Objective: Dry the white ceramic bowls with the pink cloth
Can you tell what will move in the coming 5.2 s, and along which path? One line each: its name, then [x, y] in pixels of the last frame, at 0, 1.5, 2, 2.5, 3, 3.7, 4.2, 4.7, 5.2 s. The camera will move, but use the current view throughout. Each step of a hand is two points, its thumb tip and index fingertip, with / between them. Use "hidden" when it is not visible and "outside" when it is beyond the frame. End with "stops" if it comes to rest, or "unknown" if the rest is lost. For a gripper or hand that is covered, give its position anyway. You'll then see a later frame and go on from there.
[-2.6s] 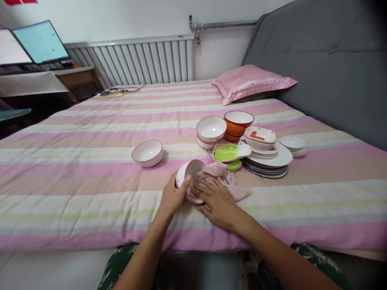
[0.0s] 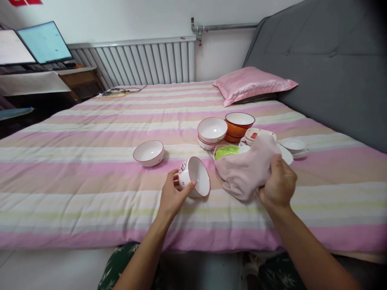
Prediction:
white bowl with red rim and floral print: [195, 176] [193, 176] [193, 175] [193, 175] [194, 175] [195, 175] [195, 175] [193, 181] [188, 189]
pink cloth: [248, 169] [219, 185] [220, 184] [222, 183] [220, 183] [220, 182] [219, 183] [216, 190] [216, 187]
left hand: [194, 181]/[182, 170] [201, 187]/[187, 171] [196, 183]/[183, 171] [189, 182]/[182, 170] [193, 182]/[184, 168] [195, 183]/[186, 167] [201, 190]/[181, 165] [187, 179]/[185, 174] [182, 176]/[187, 177]
right hand: [275, 156]/[263, 156] [197, 207]/[192, 196] [203, 200]/[197, 201] [205, 199]/[196, 190] [203, 204]/[197, 202] [196, 204]/[195, 194] [200, 199]/[196, 196] [200, 214]/[193, 212] [204, 211]/[195, 208]

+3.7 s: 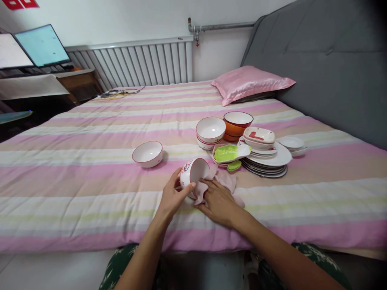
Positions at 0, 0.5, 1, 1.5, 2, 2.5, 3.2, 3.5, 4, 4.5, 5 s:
white bowl with red rim and floral print: [194, 176] [194, 175] [192, 181] [187, 189] [194, 178] [194, 177] [192, 176] [193, 178] [188, 189] [190, 185] [201, 178]
pink cloth: [219, 182] [218, 182] [216, 189] [215, 187] [218, 187] [217, 185] [216, 185] [215, 185] [216, 187] [216, 189] [221, 193]
left hand: [194, 183]/[185, 167] [200, 190]/[180, 166] [185, 179]/[184, 174] [180, 176]/[186, 177] [198, 187]/[185, 170] [196, 188]/[189, 171] [191, 188]/[185, 170] [189, 187]/[179, 169] [181, 182]/[181, 178] [174, 175]/[182, 172] [206, 191]/[191, 171]
right hand: [196, 205]/[195, 194] [200, 199]/[195, 196] [200, 214]/[192, 212] [204, 211]/[195, 208] [201, 206]/[200, 206] [199, 205]/[192, 200] [204, 202]/[196, 199] [205, 201]/[197, 198] [205, 200]/[193, 197] [204, 200]/[194, 199] [205, 206]/[198, 203]

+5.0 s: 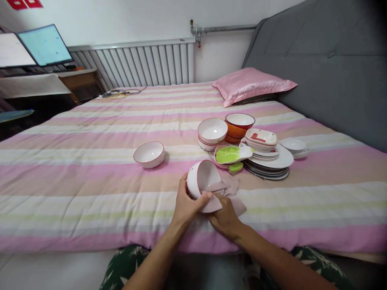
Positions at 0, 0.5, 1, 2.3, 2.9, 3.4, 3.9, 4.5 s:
white bowl with red rim and floral print: [203, 179] [199, 178] [193, 181] [192, 179] [186, 177] [187, 181] [205, 191] [204, 196]
pink cloth: [223, 194] [218, 193] [217, 191] [217, 192] [217, 197] [231, 181] [231, 194] [225, 212]
left hand: [209, 192]/[192, 171] [196, 187]/[187, 173] [191, 185]/[185, 171] [190, 185]/[182, 170] [183, 181]/[173, 167] [188, 186]/[177, 167] [205, 207]/[204, 174] [207, 212]/[201, 173]
right hand: [207, 207]/[199, 204] [205, 209]/[195, 205] [205, 204]/[192, 189] [204, 209]/[194, 187] [203, 205]/[195, 186] [256, 163]/[225, 157] [212, 208]/[212, 178] [215, 193]/[205, 180]

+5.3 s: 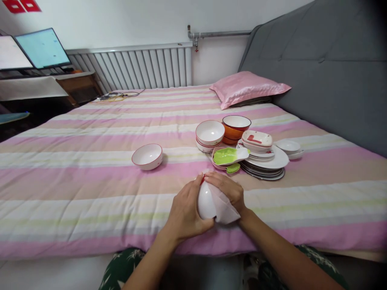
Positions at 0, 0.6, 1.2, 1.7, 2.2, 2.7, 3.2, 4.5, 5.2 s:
white bowl with red rim and floral print: [207, 201] [208, 197] [206, 197] [208, 202] [206, 199] [204, 197] [202, 195] [202, 193] [200, 190]
pink cloth: [224, 206] [227, 196] [228, 199] [229, 204] [225, 198] [223, 195] [215, 200] [222, 193] [213, 198]
left hand: [207, 217]/[204, 175] [204, 215]/[203, 175] [202, 214]/[201, 175] [202, 219]/[208, 178] [201, 214]/[203, 176] [201, 213]/[202, 174] [202, 213]/[198, 174] [199, 211]/[200, 179] [210, 211]/[201, 175]
right hand: [215, 189]/[205, 178] [211, 184]/[206, 174] [217, 183]/[215, 178] [214, 189]/[207, 182] [209, 186]/[204, 178] [208, 184]/[202, 176] [212, 182]/[204, 177] [210, 181]/[204, 173] [210, 186]/[200, 180]

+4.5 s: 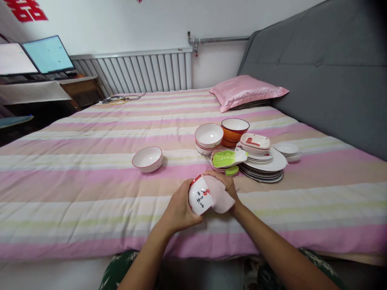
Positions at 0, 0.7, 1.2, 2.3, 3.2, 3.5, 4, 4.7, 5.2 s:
pink cloth: [221, 196] [212, 200] [214, 201] [216, 197] [217, 201] [221, 195] [216, 197] [209, 199] [212, 195]
left hand: [198, 214]/[199, 182] [209, 214]/[200, 178] [203, 214]/[201, 182] [209, 215]/[197, 176] [203, 215]/[200, 177] [201, 214]/[199, 177] [205, 213]/[194, 175] [209, 213]/[202, 184] [200, 212]/[199, 184]
right hand: [208, 184]/[203, 176] [208, 188]/[198, 183] [211, 181]/[203, 179] [212, 178]/[203, 174] [210, 181]/[201, 178] [211, 181]/[204, 175] [211, 180]/[204, 173] [209, 184]/[200, 180] [210, 184]/[202, 177]

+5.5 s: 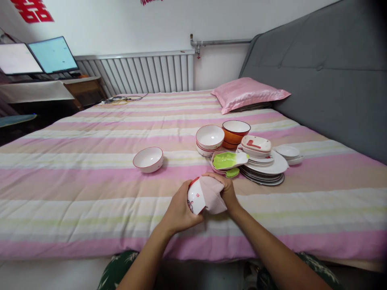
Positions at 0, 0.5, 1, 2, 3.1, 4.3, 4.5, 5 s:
white bowl with red rim and floral print: [197, 197] [194, 198] [192, 196] [197, 196] [202, 201] [197, 188] [191, 187] [183, 180]
pink cloth: [213, 195] [210, 197] [202, 195] [207, 204] [215, 202] [212, 186] [212, 184] [216, 190]
left hand: [199, 213]/[199, 185] [200, 216]/[198, 180] [209, 208]/[199, 179] [210, 217]/[202, 184] [212, 224]/[201, 187] [200, 204]/[192, 182] [189, 195]/[184, 184] [179, 186]/[175, 185]
right hand: [212, 184]/[203, 177] [212, 184]/[204, 176] [213, 189]/[200, 170] [206, 190]/[198, 189] [214, 194]/[206, 181] unknown

